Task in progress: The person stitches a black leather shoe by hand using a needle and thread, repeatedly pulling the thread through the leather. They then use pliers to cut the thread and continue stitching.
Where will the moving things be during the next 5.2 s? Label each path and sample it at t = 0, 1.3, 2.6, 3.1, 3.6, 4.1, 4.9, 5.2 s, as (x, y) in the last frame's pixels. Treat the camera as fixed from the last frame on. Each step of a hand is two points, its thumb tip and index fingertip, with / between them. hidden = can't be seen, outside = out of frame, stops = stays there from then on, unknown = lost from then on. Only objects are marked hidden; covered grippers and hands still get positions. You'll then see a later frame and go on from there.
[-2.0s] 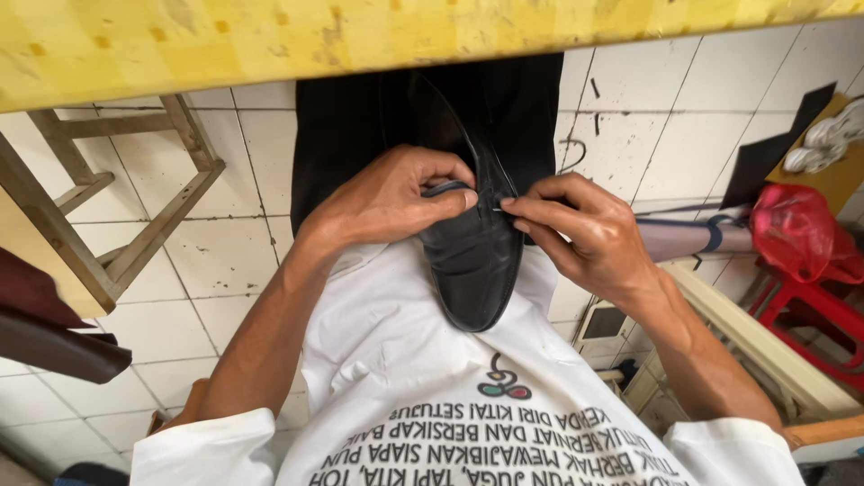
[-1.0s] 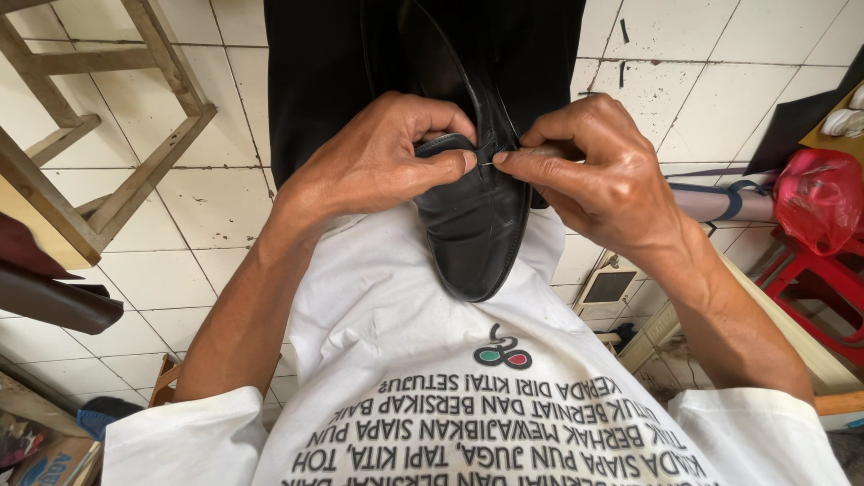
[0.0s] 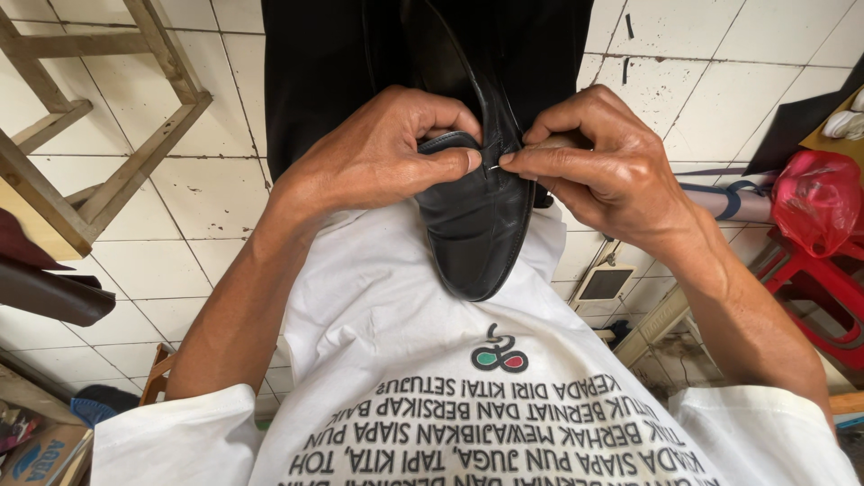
left hand: (476, 156)/(489, 163) (462, 158)/(485, 161) (452, 180)/(497, 164) stops
right hand: (525, 162)/(507, 157) (529, 153)/(501, 164) (540, 152)/(524, 158) (533, 151)/(517, 159) (527, 152)/(512, 156) (535, 149)/(524, 153) (537, 140)/(515, 157) (543, 132)/(511, 157)

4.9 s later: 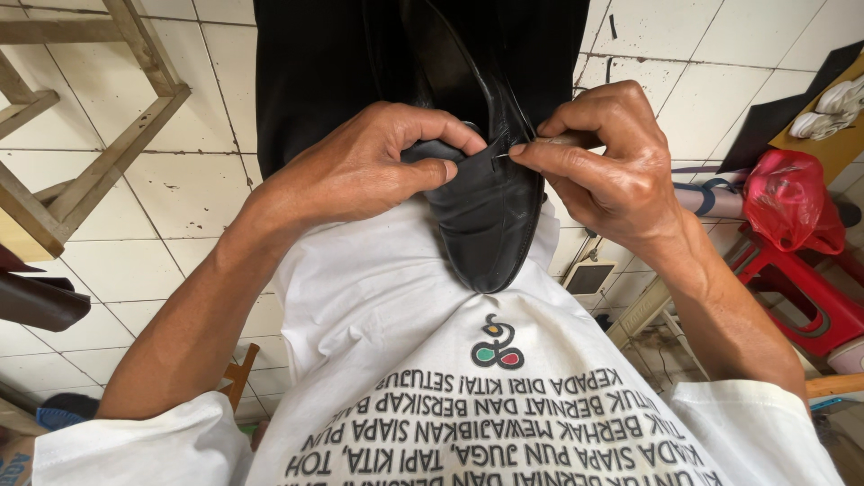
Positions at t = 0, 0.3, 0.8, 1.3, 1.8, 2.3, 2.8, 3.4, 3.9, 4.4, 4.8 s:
right hand: (538, 135)/(516, 152) (544, 127)/(511, 152) (546, 138)/(513, 157) (540, 138)/(512, 159) (546, 135)/(512, 151) (552, 134)/(516, 154) (525, 159)/(506, 162) (548, 137)/(517, 156) (543, 144)/(523, 152) (555, 133)/(517, 154) (536, 148)/(517, 153)

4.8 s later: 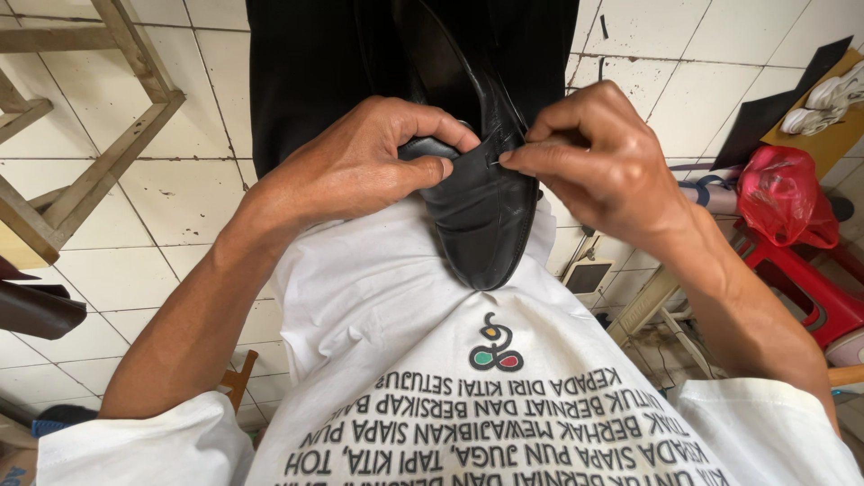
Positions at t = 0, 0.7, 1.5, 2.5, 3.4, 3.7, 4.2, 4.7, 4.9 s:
black leather loafer: (474, 147) (473, 147) (473, 148) (417, 273) hidden hidden hidden hidden hidden
stitching awl with wooden handle: (541, 147) (544, 147) (543, 140) (745, 108) hidden hidden hidden hidden hidden
left hand: (446, 168)/(485, 157) (446, 169)/(486, 157) (455, 166)/(484, 158) (378, 305)/(391, 264) unknown
right hand: (527, 147)/(508, 152) (543, 139)/(507, 157) (534, 136)/(504, 148) (727, 102)/(718, 69) unknown

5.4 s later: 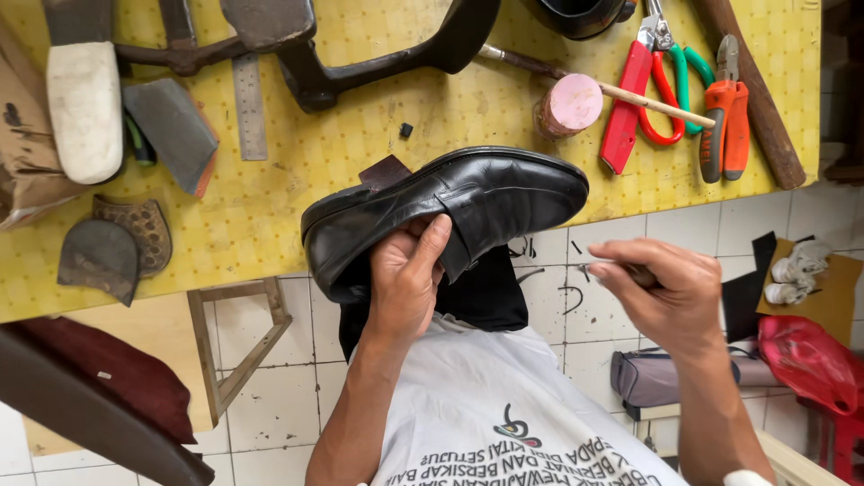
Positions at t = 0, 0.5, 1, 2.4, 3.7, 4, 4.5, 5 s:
black leather loafer: (443, 213) (420, 210) (417, 210) (453, 242) (421, 229) (418, 226) (436, 240) (461, 247)
stitching awl with wooden handle: (629, 271) (479, 203) (470, 216) (516, 267) (495, 230) (504, 226) (563, 232) (542, 283)
left hand: (445, 222)/(453, 212) (444, 217)/(451, 194) (443, 218)/(452, 197) (477, 301)/(480, 292) (500, 329)/(486, 308) (499, 332)/(485, 308) (430, 277)/(441, 230) (431, 258)/(462, 256)
right hand: (590, 268)/(599, 254) (458, 191)/(448, 191) (453, 197)/(439, 194) (487, 284)/(488, 237) (494, 212)/(454, 211) (506, 206)/(463, 210) (561, 233)/(553, 193) (525, 286)/(537, 250)

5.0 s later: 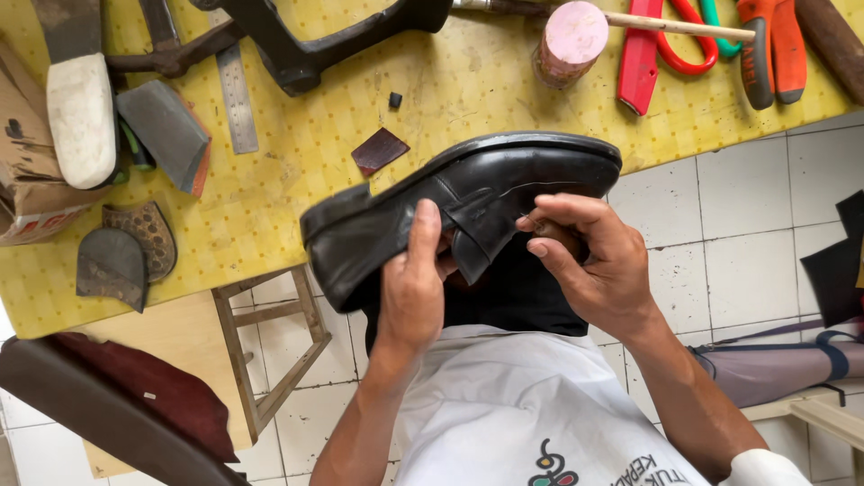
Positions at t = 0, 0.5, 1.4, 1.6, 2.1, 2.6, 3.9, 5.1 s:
black leather loafer: (456, 207) (462, 228) (461, 228) (460, 227) (461, 227) (461, 221) stops
stitching awl with wooden handle: (553, 235) (539, 260) (540, 269) (538, 267) (539, 265) (536, 256) stops
left hand: (421, 221)/(461, 220) (443, 252)/(440, 218) (439, 246)/(439, 209) (441, 247)/(442, 213) (439, 243)/(462, 240) (441, 250)/(446, 219) (437, 231)/(444, 199) (440, 230)/(445, 199)
right hand: (536, 241)/(542, 196) (511, 259)/(509, 246) (513, 258)/(508, 248) (511, 258)/(507, 247) (515, 259)/(509, 245) (510, 244)/(503, 237) stops

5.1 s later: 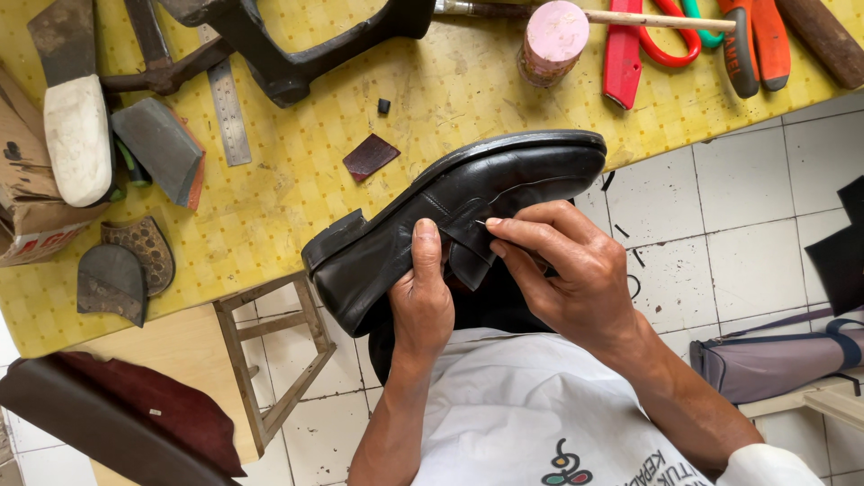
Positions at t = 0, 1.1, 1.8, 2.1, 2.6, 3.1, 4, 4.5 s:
black leather loafer: (451, 217) (450, 217) (446, 215) (444, 213) (441, 213) stops
stitching awl with wooden handle: (524, 248) (520, 247) (516, 243) (522, 243) (516, 227) (512, 220) (507, 204) (507, 225)
left hand: (430, 229)/(434, 198) (432, 234)/(438, 205) (427, 221)/(432, 190) (421, 216)/(429, 185) (418, 213)/(429, 182) (416, 216)/(425, 184) (417, 207)/(441, 190) (415, 212)/(422, 179)
right hand: (499, 234)/(492, 229) (495, 240)/(487, 230) (492, 233)/(480, 231) (497, 230)/(486, 231) (488, 218)/(478, 224) (495, 219)/(478, 216) (483, 208)/(471, 210) (487, 205)/(472, 222)

